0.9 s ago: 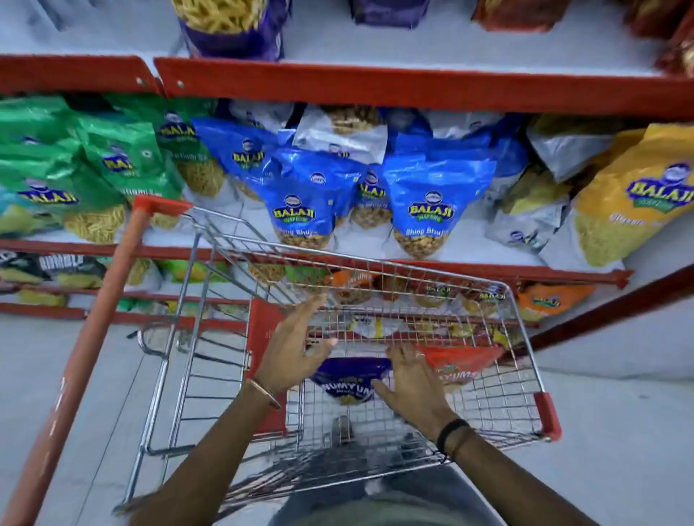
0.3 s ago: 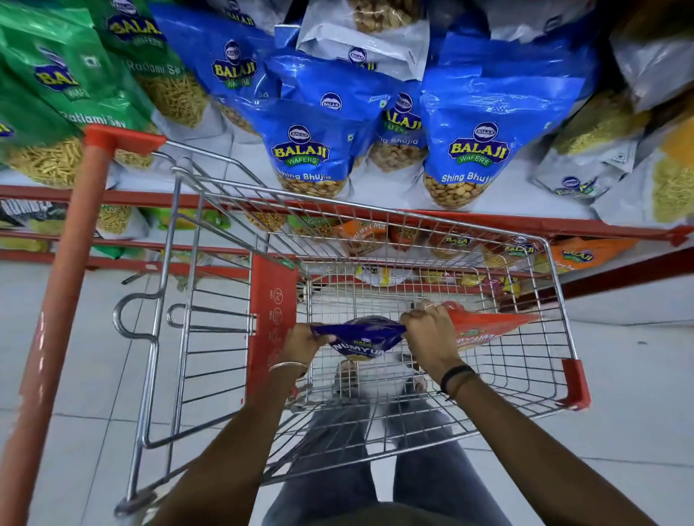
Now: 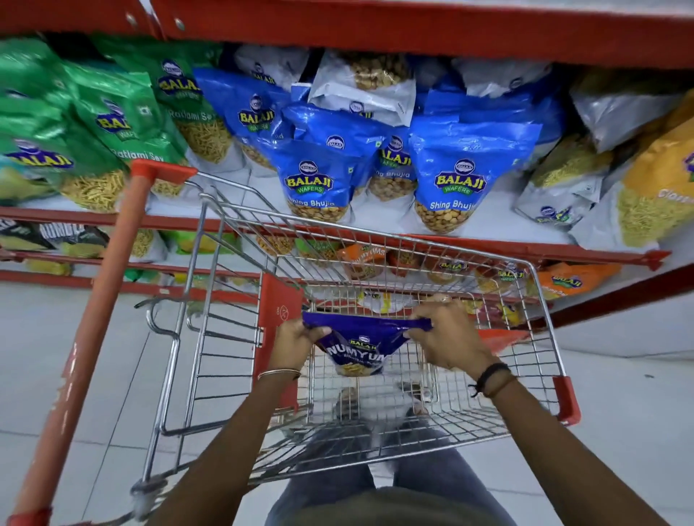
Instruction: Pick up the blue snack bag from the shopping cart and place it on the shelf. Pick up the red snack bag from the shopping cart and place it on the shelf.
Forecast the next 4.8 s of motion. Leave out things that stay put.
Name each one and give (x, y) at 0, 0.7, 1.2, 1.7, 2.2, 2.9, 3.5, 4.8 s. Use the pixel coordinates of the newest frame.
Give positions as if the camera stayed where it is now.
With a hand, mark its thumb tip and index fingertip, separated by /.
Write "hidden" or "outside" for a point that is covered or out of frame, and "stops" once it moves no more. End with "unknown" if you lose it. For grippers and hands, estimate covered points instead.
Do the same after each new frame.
dark blue Numyums snack bag: (359, 343) (467, 104) outside outside outside outside stops
red Numyums snack bag: (493, 342) (493, 342) (493, 342) (493, 342) (493, 342) (493, 342) (493, 342) (550, 266)
left hand: (326, 333)/(332, 325) outside unknown
right hand: (404, 332)/(409, 330) (513, 128)/(524, 98) outside outside outside outside (556, 321)/(527, 323) (578, 271)/(592, 297)

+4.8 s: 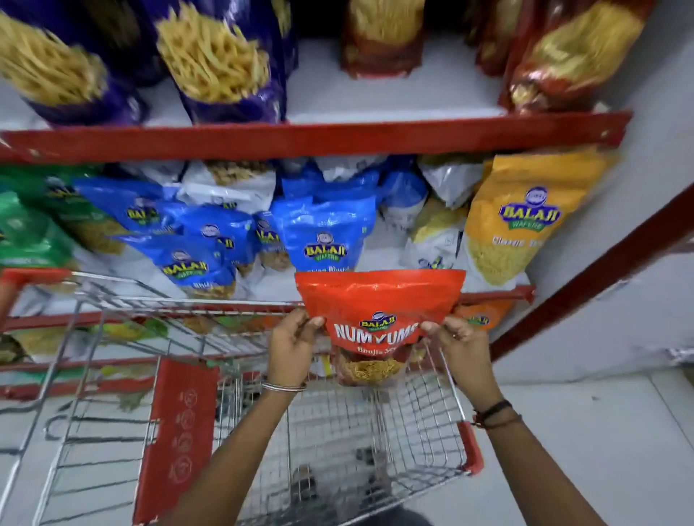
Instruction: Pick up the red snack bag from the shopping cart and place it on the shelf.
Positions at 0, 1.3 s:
red Numyums snack bag: (376, 325) outside
left hand: (322, 314)/(327, 318) outside
right hand: (420, 323)/(439, 344) outside

